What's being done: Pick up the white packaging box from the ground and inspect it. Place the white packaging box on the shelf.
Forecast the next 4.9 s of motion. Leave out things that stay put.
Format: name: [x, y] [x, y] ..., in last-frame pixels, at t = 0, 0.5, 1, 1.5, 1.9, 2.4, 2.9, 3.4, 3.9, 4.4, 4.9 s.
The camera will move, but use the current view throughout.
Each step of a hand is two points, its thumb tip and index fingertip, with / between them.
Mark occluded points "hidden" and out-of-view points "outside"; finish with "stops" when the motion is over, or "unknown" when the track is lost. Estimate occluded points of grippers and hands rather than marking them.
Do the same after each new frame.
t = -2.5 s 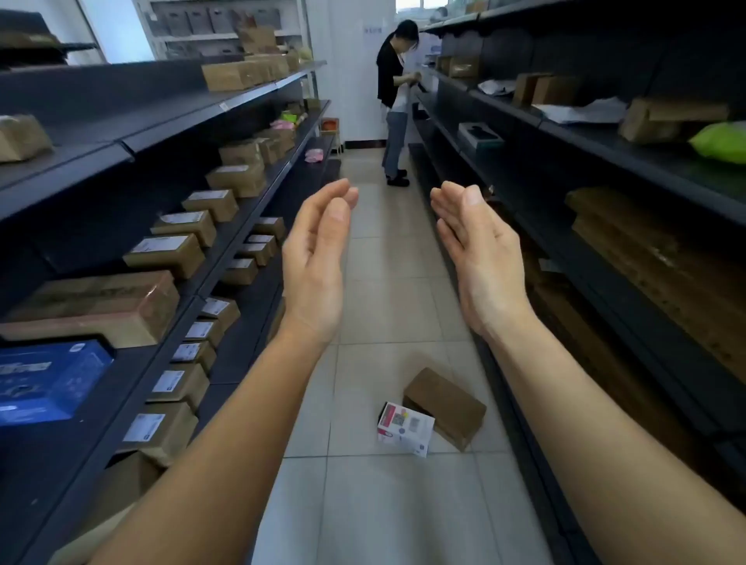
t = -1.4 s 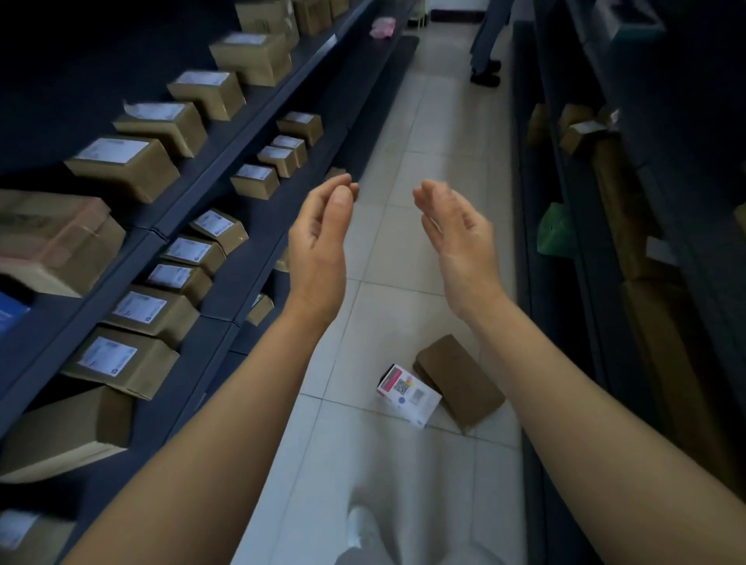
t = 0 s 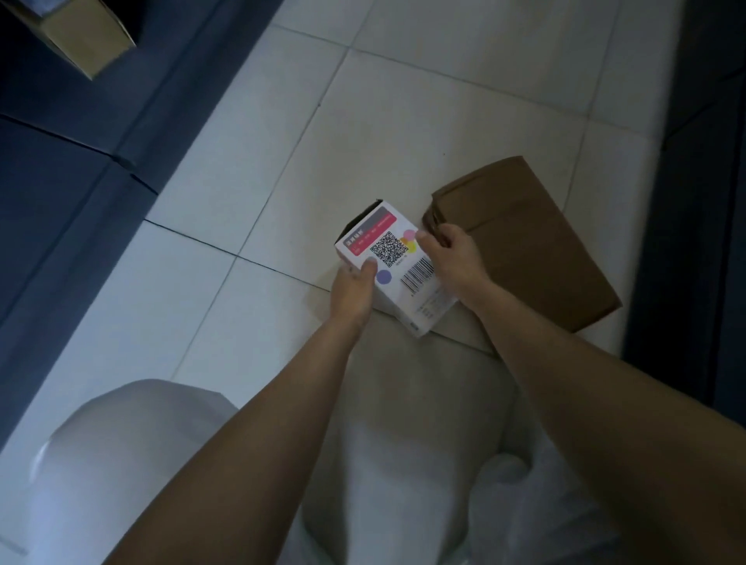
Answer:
white packaging box: [396, 266] [389, 267] [397, 126] hidden hidden hidden hidden hidden hidden hidden hidden
left hand: [370, 258]/[370, 263] [372, 260]/[364, 250] [367, 128]/[350, 115] unknown
right hand: [417, 229]/[430, 234] [404, 261]/[415, 270] [414, 138]/[424, 145] unknown

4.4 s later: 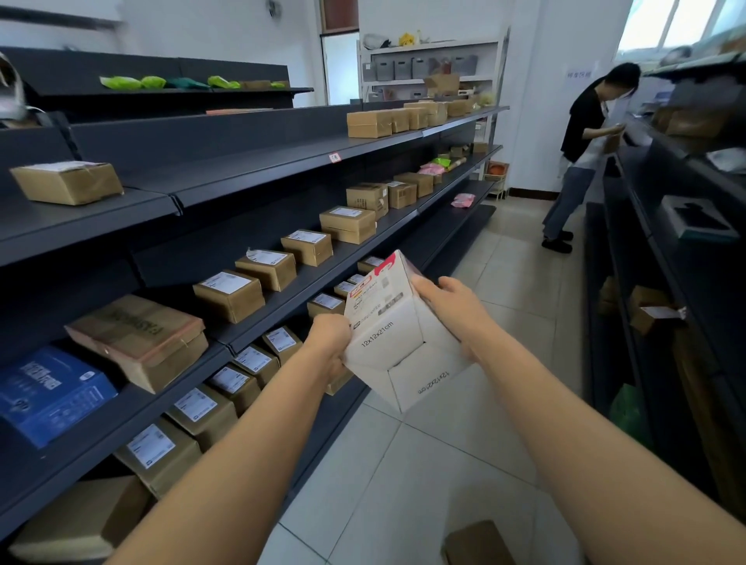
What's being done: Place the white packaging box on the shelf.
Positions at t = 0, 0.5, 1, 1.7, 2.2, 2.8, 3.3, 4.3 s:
white packaging box: [400, 331] [399, 341] [394, 327] [394, 291] [395, 295] [388, 254] [410, 233] [433, 180]
left hand: [343, 331]/[355, 330] [338, 332]/[351, 337] [370, 283]/[396, 323] [394, 292]/[341, 285] [380, 290]/[357, 274] [328, 249]/[359, 252] [343, 214]/[372, 220] [391, 160]/[407, 160]
right hand: [414, 277]/[418, 293] [405, 277]/[417, 308] [393, 302]/[413, 299] [403, 271]/[412, 288] [434, 290]/[409, 299] [434, 254]/[405, 253] [439, 239]/[414, 237] [457, 174]/[438, 176]

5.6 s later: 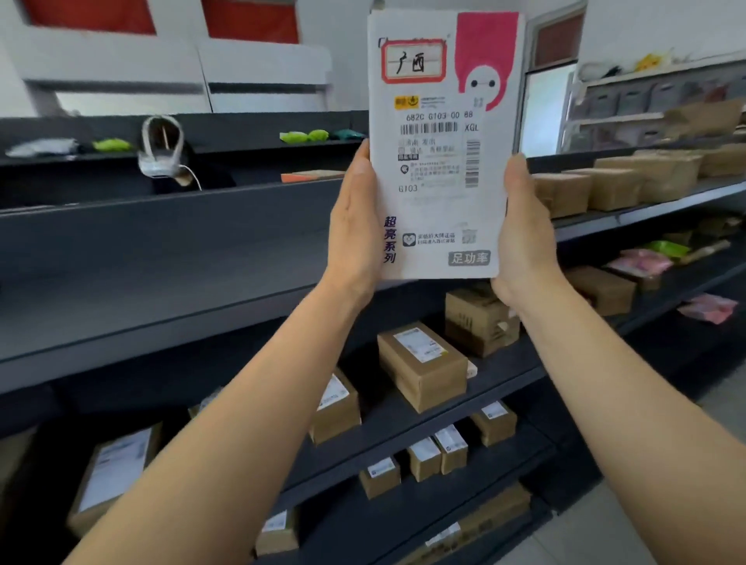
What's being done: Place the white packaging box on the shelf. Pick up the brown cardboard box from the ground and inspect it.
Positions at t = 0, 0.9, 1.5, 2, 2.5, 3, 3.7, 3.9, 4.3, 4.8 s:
white packaging box: [442, 146] [334, 243] [398, 216] stops
left hand: [367, 158]/[393, 141] [283, 185]/[289, 198] [298, 194]/[300, 180] [270, 290]/[317, 268] unknown
right hand: [503, 161]/[468, 162] [350, 165]/[346, 187] [373, 200]/[371, 183] [371, 309]/[375, 281] unknown

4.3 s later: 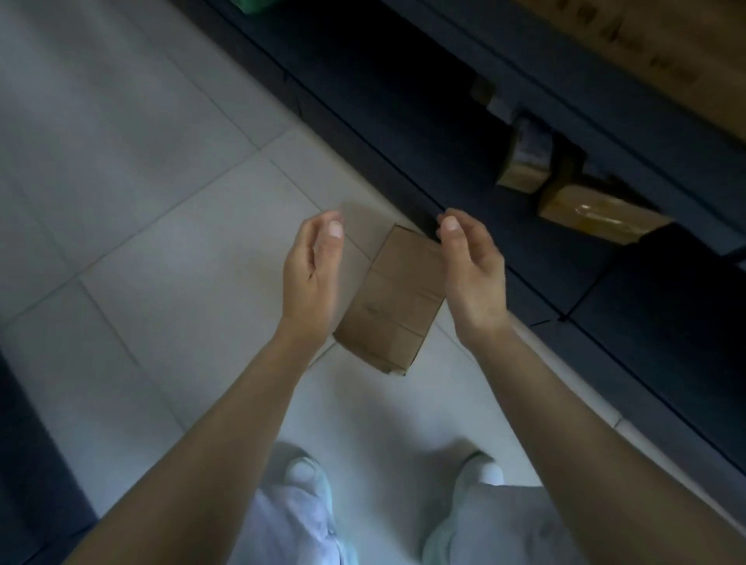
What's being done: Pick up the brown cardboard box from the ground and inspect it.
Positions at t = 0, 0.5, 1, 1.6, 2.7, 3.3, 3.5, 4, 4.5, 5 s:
brown cardboard box: [394, 299] [402, 306] [404, 303] [373, 278] hidden hidden hidden hidden hidden hidden
left hand: [333, 225]/[346, 216] [376, 270]/[375, 282] [387, 279]/[365, 286] [357, 246]/[319, 262] unknown
right hand: [445, 221]/[443, 209] [431, 288]/[449, 290] [419, 302]/[425, 316] [403, 261]/[420, 276] unknown

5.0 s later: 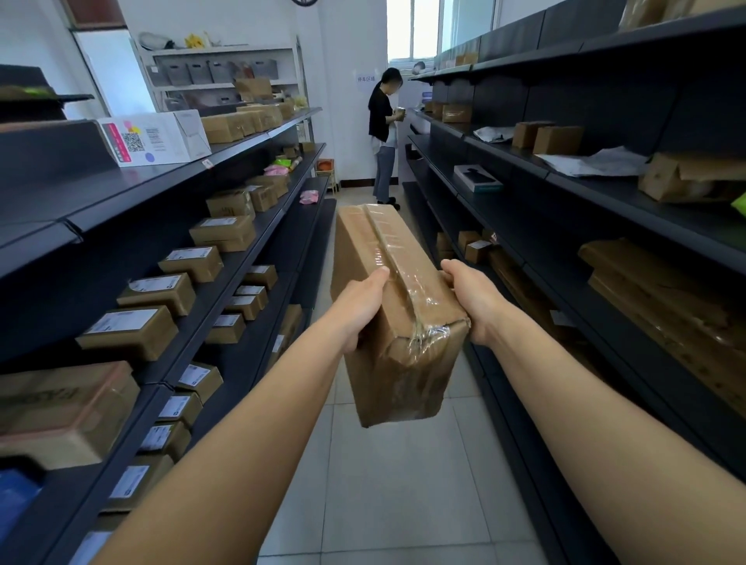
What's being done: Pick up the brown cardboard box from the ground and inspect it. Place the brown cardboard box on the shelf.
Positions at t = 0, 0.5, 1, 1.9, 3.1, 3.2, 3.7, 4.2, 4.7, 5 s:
brown cardboard box: [399, 312] [412, 324] [429, 324] [426, 343] [400, 316] [400, 301] [399, 244] [394, 221] [355, 189] [338, 192]
left hand: [386, 264]/[379, 289] [397, 259]/[354, 279] [411, 261]/[385, 269] [406, 264]/[402, 260] [338, 322]/[351, 317] [338, 320]/[354, 314] [355, 257]/[340, 256] [352, 232]/[333, 221] [312, 215]/[297, 204] [301, 217]/[285, 205]
right hand: [438, 268]/[423, 278] [415, 259]/[406, 294] [428, 255]/[418, 303] [426, 308]/[437, 352] [436, 282]/[435, 291] [435, 275]/[441, 287] [446, 249]/[454, 245] [432, 237]/[443, 218] [395, 211]/[416, 191] [375, 212]/[387, 192]

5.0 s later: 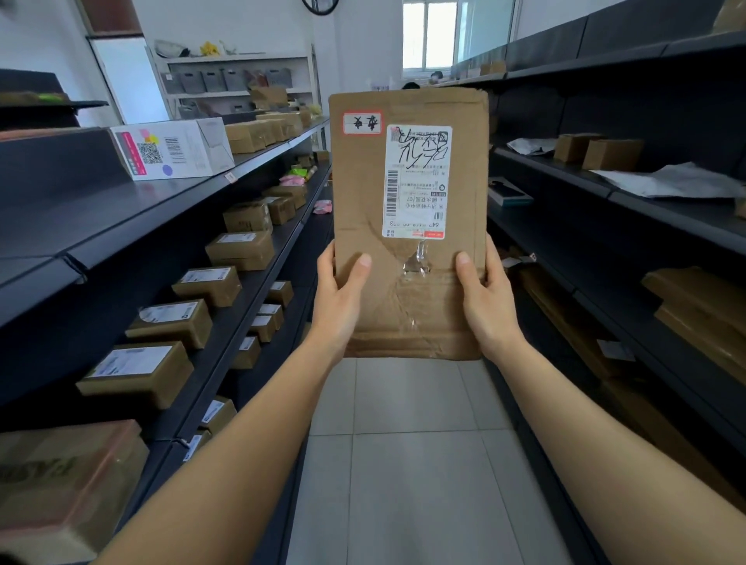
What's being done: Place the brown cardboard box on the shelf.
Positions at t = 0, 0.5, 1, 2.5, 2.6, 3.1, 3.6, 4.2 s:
brown cardboard box: [410, 225] [403, 181] [403, 167] [451, 172] [457, 177] [489, 208] [539, 218] [560, 232]
left hand: [363, 256]/[339, 238] [375, 205]/[350, 194] [379, 186]/[364, 179] [435, 179]/[432, 177] [440, 182]/[438, 181] [478, 201]/[474, 206] [530, 211]/[530, 213] [558, 220]/[561, 220]
right hand: [461, 252]/[473, 225] [442, 203]/[453, 185] [431, 186]/[443, 172] [461, 181]/[477, 176] [465, 184]/[481, 179] [499, 204]/[511, 206] [547, 215]/[561, 224] [569, 228]/[588, 238]

